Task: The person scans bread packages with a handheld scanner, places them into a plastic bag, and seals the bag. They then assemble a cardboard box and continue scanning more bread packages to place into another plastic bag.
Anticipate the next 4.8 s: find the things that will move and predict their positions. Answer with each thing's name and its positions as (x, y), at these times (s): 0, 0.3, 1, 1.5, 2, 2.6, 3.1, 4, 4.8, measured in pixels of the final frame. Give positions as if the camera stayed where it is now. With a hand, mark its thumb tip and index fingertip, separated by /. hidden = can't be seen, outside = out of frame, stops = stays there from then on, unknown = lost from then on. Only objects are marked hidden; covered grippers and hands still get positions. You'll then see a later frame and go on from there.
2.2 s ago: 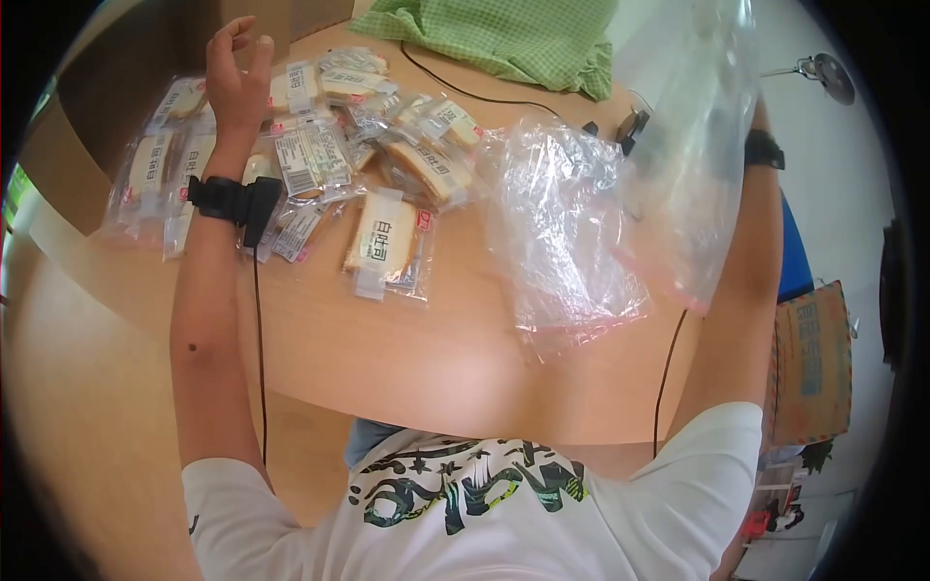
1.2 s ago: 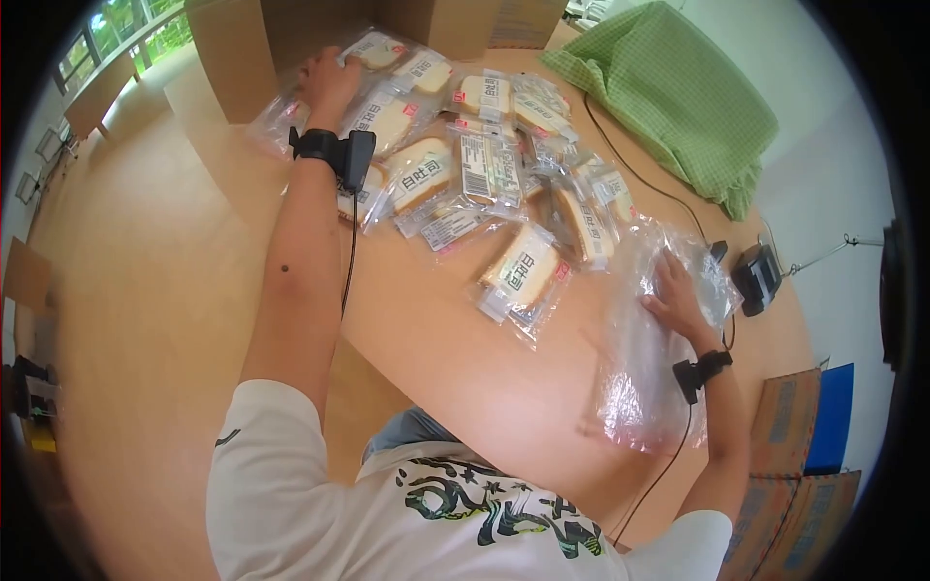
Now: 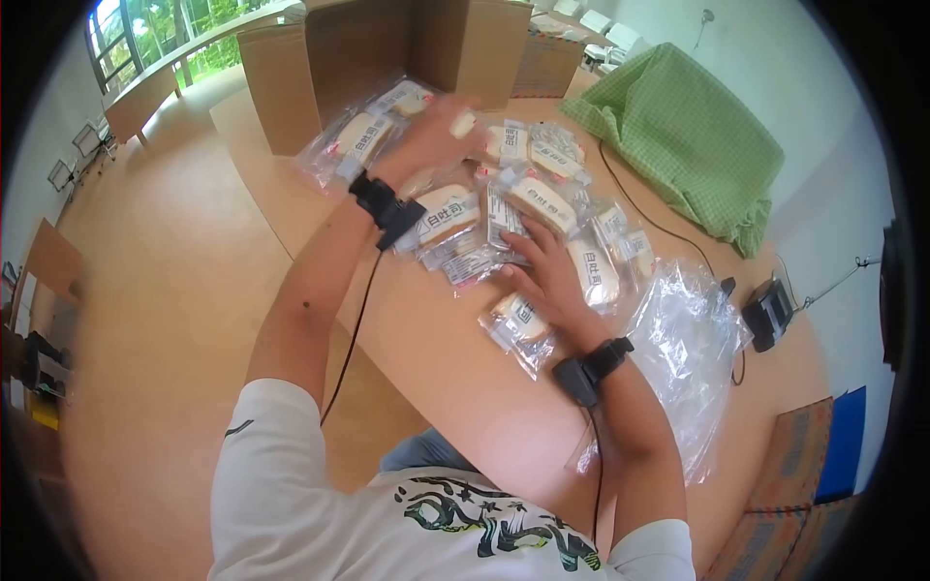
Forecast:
clear plastic zip bag: (414, 134) (414, 134) (445, 139) (517, 88) (603, 148) (557, 122) (613, 240) (651, 384) (663, 387)
clear plastic zip bag: (353, 142) (353, 142) (353, 142) (353, 142) (353, 142) (353, 142) (353, 142) (353, 142) (406, 133)
left hand: (476, 135)/(468, 102) (378, 100)/(352, 98) (416, 71)/(402, 71) (459, 15)/(456, 12) (522, 93)/(525, 83) (435, 77)/(434, 77) unknown
right hand: (506, 271)/(507, 235) (509, 269)/(509, 236) (512, 266)/(510, 237) (513, 267)/(511, 236) (540, 248)/(556, 213) (641, 103)/(644, 104) unknown

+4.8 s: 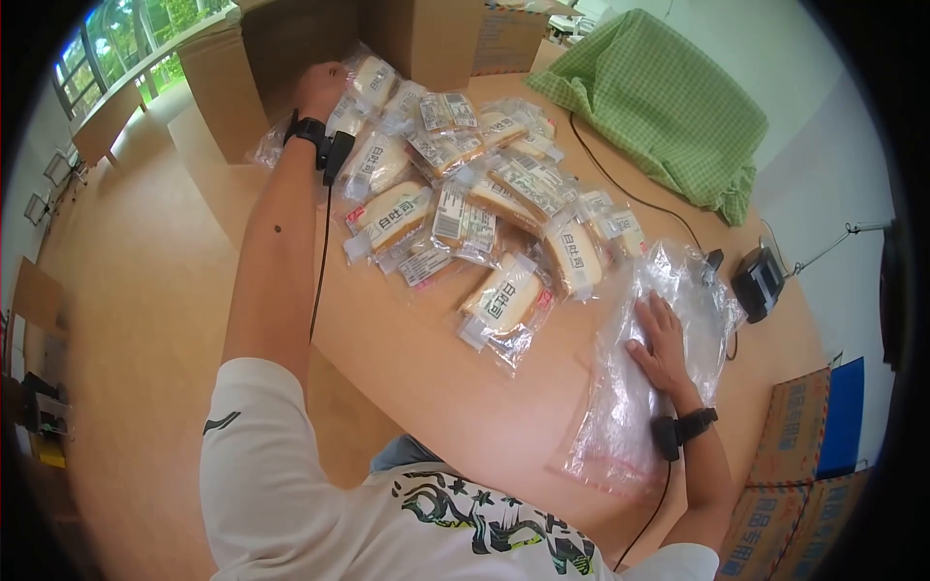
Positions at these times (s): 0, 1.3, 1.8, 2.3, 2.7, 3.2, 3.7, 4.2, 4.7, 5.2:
clear plastic zip bag: (360, 123) (522, 132) (532, 102) (515, 65) (561, 55) (717, 236) (752, 314) (654, 390) (633, 373) (641, 379)
clear plastic zip bag: hidden (334, 131) (334, 131) (334, 131) (334, 131) (334, 131) (334, 131) (334, 131) (334, 131) (363, 132)
left hand: (350, 70)/(341, 72) (447, 125)/(479, 105) (444, 91)/(439, 60) (425, 92)/(370, 41) (416, 95)/(363, 47) unknown
right hand: (628, 345)/(640, 302) (639, 220)/(641, 180) (541, 84)/(549, 79) (587, 8)/(584, 11) (712, 2)/(697, 8) unknown

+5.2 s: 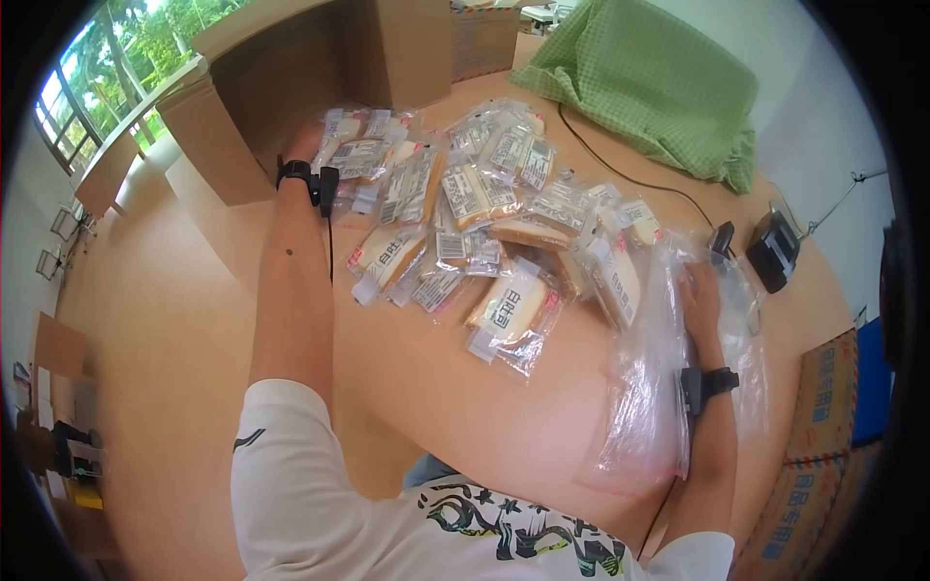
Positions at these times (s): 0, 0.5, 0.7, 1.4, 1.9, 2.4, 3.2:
clear plastic zip bag: (356, 157) (366, 147) (367, 146) (390, 75) (434, 78) (452, 164) (617, 113)
left hand: (322, 123)/(316, 124) (324, 103)/(331, 96) (340, 76)/(345, 80) (312, 13)/outside outside (491, 236)/(488, 144) (409, 179)/(382, 122)
right hand: (684, 280)/(687, 266) (683, 279)/(686, 266) (683, 279)/(687, 266) (684, 280)/(688, 267) (687, 279)/(691, 260) (552, 139)/(547, 118) (832, 132)/(821, 126)

